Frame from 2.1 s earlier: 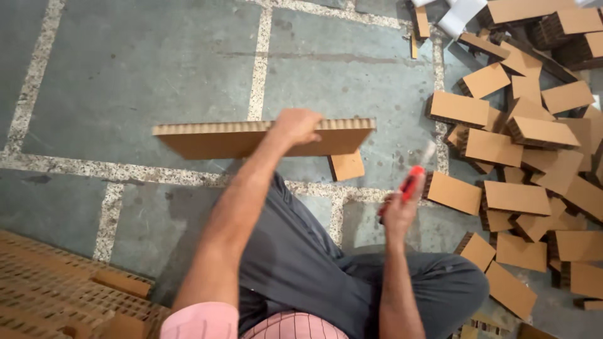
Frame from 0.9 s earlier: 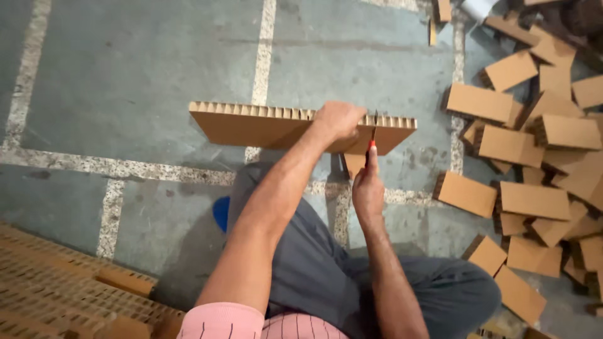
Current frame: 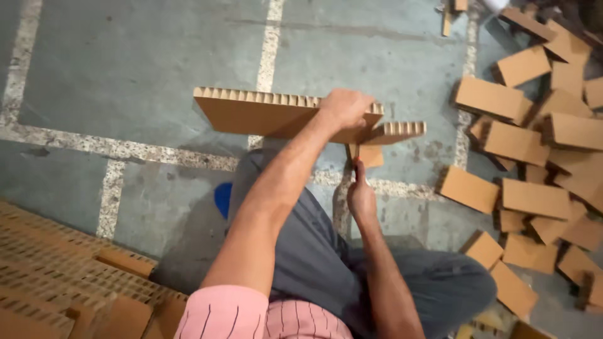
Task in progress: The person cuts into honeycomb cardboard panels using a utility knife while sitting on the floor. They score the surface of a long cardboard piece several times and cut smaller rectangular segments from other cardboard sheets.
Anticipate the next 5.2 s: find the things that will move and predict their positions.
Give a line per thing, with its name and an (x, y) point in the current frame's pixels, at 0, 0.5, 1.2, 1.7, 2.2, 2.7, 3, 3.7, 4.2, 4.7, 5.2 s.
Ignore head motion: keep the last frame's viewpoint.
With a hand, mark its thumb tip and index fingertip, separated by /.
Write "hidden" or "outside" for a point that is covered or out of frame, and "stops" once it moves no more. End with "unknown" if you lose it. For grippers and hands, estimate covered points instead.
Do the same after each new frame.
red utility knife: (357, 168) (391, 171) (386, 152) (384, 142) (382, 141) (374, 145) (351, 170) (418, 176) (380, 140) (377, 130) (349, 167)
long honeycomb cardboard panel: (287, 114) (290, 118) (329, 120) (330, 121) (327, 120) (330, 119) (309, 121) (356, 128) (347, 120) (346, 118) (323, 120)
rectangular cardboard block: (396, 133) (583, 170) (595, 177) stops
rectangular cardboard block: hidden hidden hidden hidden hidden hidden (388, 138) (531, 203) stops
left hand: (360, 128)/(362, 113) (326, 129)/(329, 110) (347, 124)/(350, 107) (346, 124)/(353, 108) (345, 125)/(351, 107) (348, 123)/(352, 108) (346, 124)/(351, 107) (356, 129)/(360, 113) (342, 123)/(346, 107) (344, 120)/(347, 104) (340, 123)/(344, 108)
right hand: (355, 190)/(360, 164) (383, 184)/(398, 164) (377, 175)/(397, 152) (373, 166)/(390, 141) (372, 165)/(388, 141) (364, 166)/(379, 143) (351, 186)/(357, 161) (402, 185)/(430, 168) (369, 165)/(386, 141) (367, 155)/(384, 130) (347, 187)/(354, 163)

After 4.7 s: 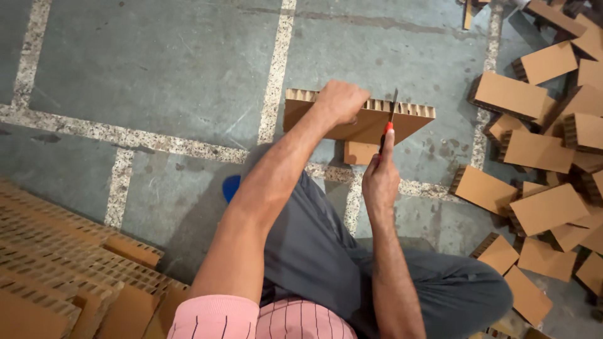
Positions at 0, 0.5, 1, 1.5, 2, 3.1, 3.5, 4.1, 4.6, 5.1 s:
red utility knife: (388, 131) (357, 166) (452, 186) (390, 146) (388, 139) (431, 199) (422, 202) (409, 194) (407, 184) (392, 151)
long honeycomb cardboard panel: (356, 117) (332, 118) (384, 130) (377, 123) (376, 125) (395, 161) (381, 185) (371, 175) (378, 139) (376, 133)
rectangular cardboard block: hidden (398, 143) (467, 204) stops
left hand: (353, 119)/(358, 102) (350, 122)/(354, 106) (374, 129)/(380, 112) (353, 122)/(358, 104) (352, 121)/(356, 102) (372, 183)/(370, 169) (352, 188)/(356, 179) (358, 184)/(359, 142) (380, 140)/(384, 122) (382, 131)/(385, 111)
right hand: (377, 157)/(396, 131) (355, 188)/(363, 163) (434, 190)/(471, 183) (379, 170)/(399, 147) (376, 162)/(395, 138) (416, 189)/(423, 181) (399, 197)/(402, 185) (380, 201)/(388, 189) (392, 184)/(412, 172) (379, 174)/(397, 150)

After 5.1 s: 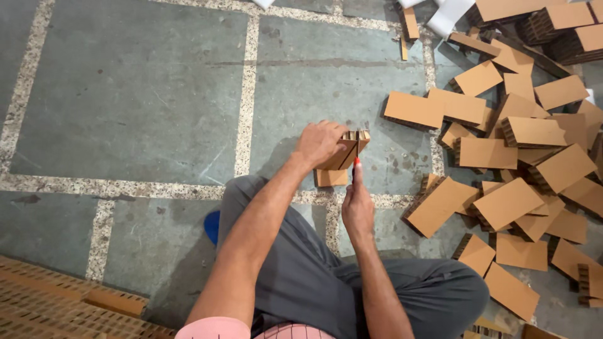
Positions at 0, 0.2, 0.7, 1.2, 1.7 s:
red utility knife: (357, 165) (357, 157) (343, 174) (425, 190) (447, 185)
long honeycomb cardboard panel: (341, 151) (341, 148) (336, 137) (333, 162) (363, 99)
narrow cardboard strip: hidden hidden (357, 135) (438, 129) (468, 165)
left hand: (346, 149)/(346, 131) (346, 148)/(345, 130) (344, 142)/(344, 127) (317, 144)/(309, 125) (349, 111)/(334, 106)
right hand: (350, 187)/(361, 163) (350, 182)/(361, 158) (341, 201)/(345, 175) (418, 198)/(442, 176) (437, 196)/(456, 179)

